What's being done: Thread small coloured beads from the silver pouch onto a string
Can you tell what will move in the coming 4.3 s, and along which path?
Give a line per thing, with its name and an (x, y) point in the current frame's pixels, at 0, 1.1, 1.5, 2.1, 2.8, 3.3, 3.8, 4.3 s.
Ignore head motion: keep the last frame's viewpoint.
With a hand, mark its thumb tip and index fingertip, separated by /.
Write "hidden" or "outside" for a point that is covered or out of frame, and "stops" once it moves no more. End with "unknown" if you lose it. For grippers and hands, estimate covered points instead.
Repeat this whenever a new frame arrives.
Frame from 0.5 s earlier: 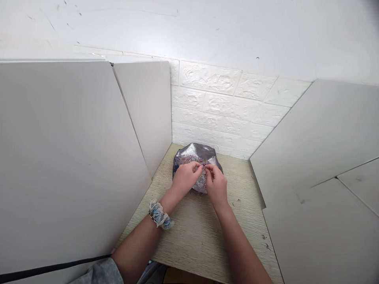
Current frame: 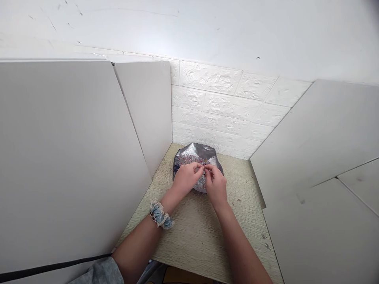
thin beading string: (203, 166) (204, 165) (206, 168) (204, 174) (211, 179) (207, 177) (203, 178) (203, 176)
left hand: (203, 168)/(203, 171) (203, 164)/(205, 169) (207, 169)/(207, 176) (202, 175)/(202, 181) (208, 176)/(212, 183) (205, 173)/(208, 178) (199, 177)/(203, 184) (198, 173)/(200, 182)
right hand: (208, 170)/(203, 169) (209, 169)/(207, 171) (210, 170)/(207, 172) (231, 167)/(232, 169) (238, 170)/(237, 168) (254, 169)/(251, 168) (239, 164)/(236, 164) unknown

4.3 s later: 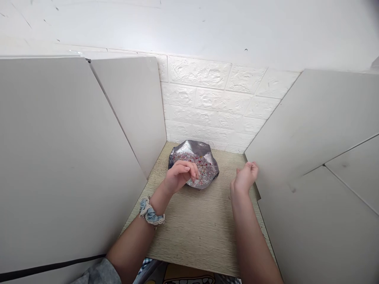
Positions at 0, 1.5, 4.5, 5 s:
thin beading string: (196, 173) (200, 162) (184, 153) (189, 157)
left hand: (191, 170)/(193, 178) (197, 168)/(199, 165) (184, 152)/(187, 156) (188, 157)/(188, 164)

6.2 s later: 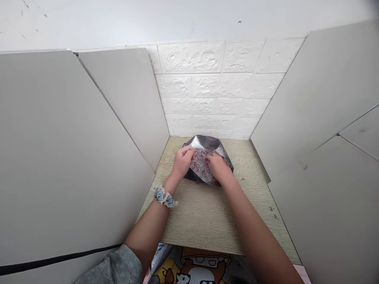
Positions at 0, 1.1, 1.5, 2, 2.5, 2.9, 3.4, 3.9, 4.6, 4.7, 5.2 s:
thin beading string: (194, 151) (201, 152) (197, 150) (194, 148) (197, 151) (195, 150) (192, 148) (200, 153) (202, 156) stops
left hand: (194, 153)/(192, 159) (201, 152)/(203, 156) (196, 150)/(199, 152) (194, 149)/(196, 151) (197, 151)/(200, 155) (193, 153)/(195, 159) (190, 149)/(193, 154) (199, 156)/(201, 161) (202, 157)/(204, 163) stops
right hand: (209, 160)/(207, 164) (208, 163)/(204, 163) (206, 165)/(203, 166) (200, 163)/(197, 164) (204, 165)/(201, 167) (204, 166)/(201, 166) (204, 165)/(202, 166) (204, 164)/(201, 164) (206, 156)/(204, 155) stops

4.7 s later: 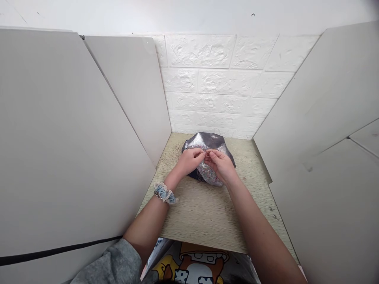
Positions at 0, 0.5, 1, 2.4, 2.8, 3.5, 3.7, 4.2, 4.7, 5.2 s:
thin beading string: (204, 153) (205, 153) (205, 153) (205, 154) (206, 154) (194, 145) (194, 144) (192, 143) (189, 143) (195, 145)
left hand: (205, 155)/(206, 160) (205, 155)/(204, 162) (204, 156)/(200, 164) (207, 154)/(207, 161) (206, 154)/(204, 159) (196, 144)/(195, 148) (193, 143)/(193, 146) (192, 143)/(190, 148) (188, 142)/(187, 145) (197, 145)/(196, 150)
right hand: (210, 152)/(208, 152) (208, 154)/(207, 153) (207, 155)/(207, 153) (208, 156)/(207, 159) (208, 156)/(207, 159) (204, 160)/(199, 160) (202, 163)/(199, 164) (203, 161)/(200, 162) (201, 163)/(194, 159) (197, 160)/(196, 162)

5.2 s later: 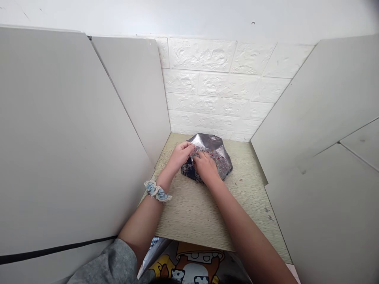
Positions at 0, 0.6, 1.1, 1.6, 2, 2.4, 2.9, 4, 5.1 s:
thin beading string: (194, 146) (195, 148) (202, 153) (202, 153) (203, 153) (202, 153) (202, 153) (204, 153) (194, 154)
left hand: (196, 146)/(195, 151) (196, 148)/(195, 152) (203, 153)/(201, 158) (203, 154)/(203, 159) (203, 153)/(203, 158) (203, 154)/(202, 159) (204, 153)/(201, 160) (206, 154)/(204, 160) (180, 141)/(180, 158)
right hand: (196, 161)/(194, 163) (203, 166)/(202, 169) (205, 153)/(204, 153) (206, 151)/(204, 152) (205, 153)/(205, 152) (205, 154)/(205, 152) (204, 154)/(204, 153) (208, 152)/(205, 155) (261, 144)/(256, 147)

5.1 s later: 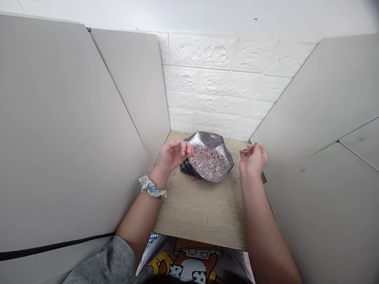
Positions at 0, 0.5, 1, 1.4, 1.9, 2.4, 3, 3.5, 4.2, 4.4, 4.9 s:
thin beading string: (193, 151) (198, 145) (202, 152) stops
small coloured bead: hidden hidden hidden hidden hidden (212, 149) (206, 150) (205, 150) stops
left hand: (180, 138)/(180, 155) (196, 144)/(197, 148) (204, 152)/(201, 159) (203, 151)/(200, 155) (204, 151)/(203, 155) (204, 151)/(204, 156) (206, 151)/(205, 156) (205, 152)/(204, 158) (204, 152)/(203, 158) stops
right hand: (260, 142)/(256, 146) (217, 146)/(213, 148) (207, 151)/(203, 153) (223, 158)/(220, 160) (224, 161)/(221, 162) (213, 148)/(212, 149) (207, 151)/(207, 150) (206, 152)/(206, 151) (205, 154)/(205, 151) stops

